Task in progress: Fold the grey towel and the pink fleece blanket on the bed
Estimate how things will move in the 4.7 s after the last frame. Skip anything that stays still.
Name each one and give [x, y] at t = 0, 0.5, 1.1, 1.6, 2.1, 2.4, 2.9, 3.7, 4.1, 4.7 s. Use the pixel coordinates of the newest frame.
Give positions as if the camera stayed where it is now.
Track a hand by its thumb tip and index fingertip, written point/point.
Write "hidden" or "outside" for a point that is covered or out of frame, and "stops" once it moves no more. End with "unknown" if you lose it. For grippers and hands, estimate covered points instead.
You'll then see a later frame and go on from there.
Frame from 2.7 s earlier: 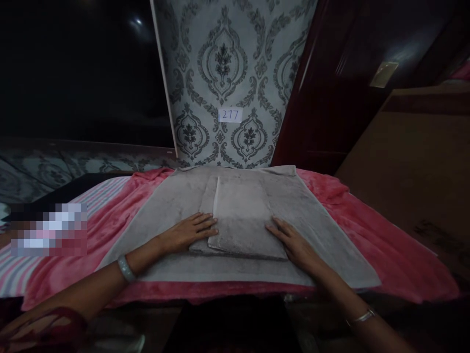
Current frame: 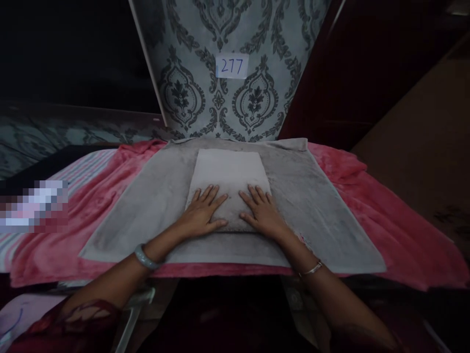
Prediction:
small folded grey towel: [229, 186] [229, 186] [232, 189] [230, 189] [231, 189] [230, 187] [229, 207] stops
left hand: [226, 222]/[227, 196] [187, 212]/[188, 198] [197, 210]/[191, 190] [195, 208]/[189, 195] [193, 208]/[187, 195] [178, 199]/[190, 197] [185, 229]/[187, 219] [198, 188]/[203, 181] [201, 190]/[202, 177] [201, 190]/[204, 184]
right hand: [239, 214]/[239, 193] [265, 213]/[265, 198] [265, 209]/[269, 191] [272, 208]/[272, 196] [257, 210]/[256, 204] [255, 208]/[260, 197] [277, 237]/[274, 227] [261, 186]/[260, 177] [261, 187]/[263, 171] [265, 185]/[263, 176]

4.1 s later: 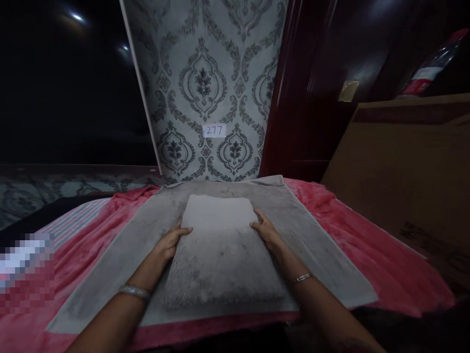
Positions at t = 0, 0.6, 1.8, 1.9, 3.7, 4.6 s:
small folded grey towel: [221, 245] [220, 249] [219, 251] [218, 251] [390, 272] hidden
left hand: [194, 233]/[195, 220] [193, 233]/[197, 226] [192, 235]/[195, 224] [192, 235]/[194, 225] [338, 207]/[337, 189] outside
right hand: [250, 224]/[250, 208] [252, 222]/[251, 213] [253, 225]/[252, 213] [253, 225]/[252, 213] outside unknown

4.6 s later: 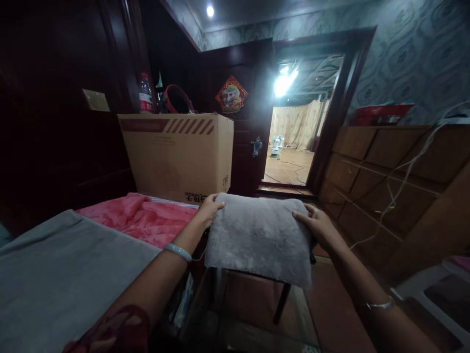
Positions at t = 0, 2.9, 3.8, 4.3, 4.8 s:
grey towel with embroidered patch: [62, 279] outside outside outside outside
right hand: [291, 212]/[290, 204] [156, 261]/[161, 254] [151, 245]/[159, 245] [168, 254]/[175, 257] [114, 247]/[119, 245]

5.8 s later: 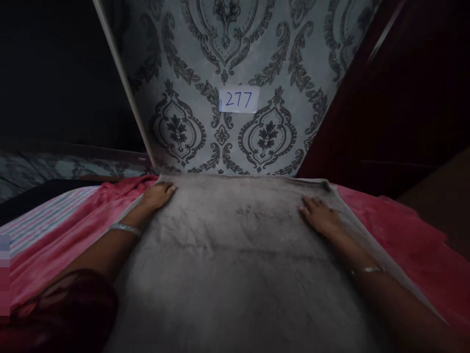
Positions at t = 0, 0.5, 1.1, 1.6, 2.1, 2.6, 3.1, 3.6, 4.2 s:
grey towel with embroidered patch: [241, 257] [237, 268] [237, 268] [232, 276] [235, 273] [235, 277] [230, 275] [226, 273] [226, 280]
left hand: [175, 190]/[175, 185] [182, 223]/[186, 206] [194, 268]/[201, 240] [115, 242]/[115, 229] [106, 233]/[108, 221] [173, 241]/[171, 239] [171, 242]/[169, 244] [162, 232]/[162, 235] [152, 233]/[154, 232]
right hand: [298, 208]/[298, 199] [303, 239]/[299, 224] [284, 281]/[277, 253] [391, 298]/[397, 279] unknown

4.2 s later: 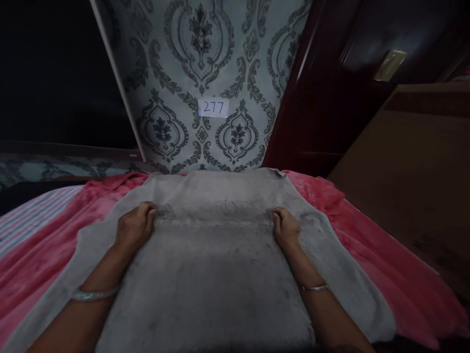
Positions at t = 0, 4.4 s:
left hand: [154, 211]/[154, 212] [152, 178]/[151, 176]
right hand: [275, 214]/[272, 217] [290, 191]/[293, 196]

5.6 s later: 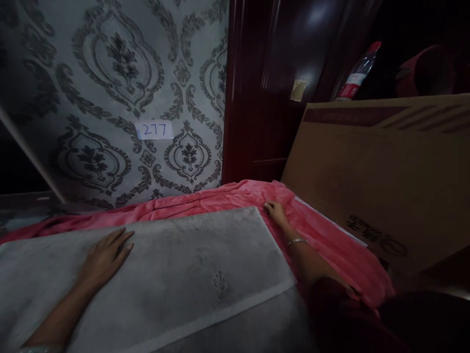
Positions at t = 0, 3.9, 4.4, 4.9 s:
grey towel with embroidered patch: [165, 281] [195, 307] [196, 290] [180, 324]
left hand: [129, 244]/[131, 234] outside outside outside

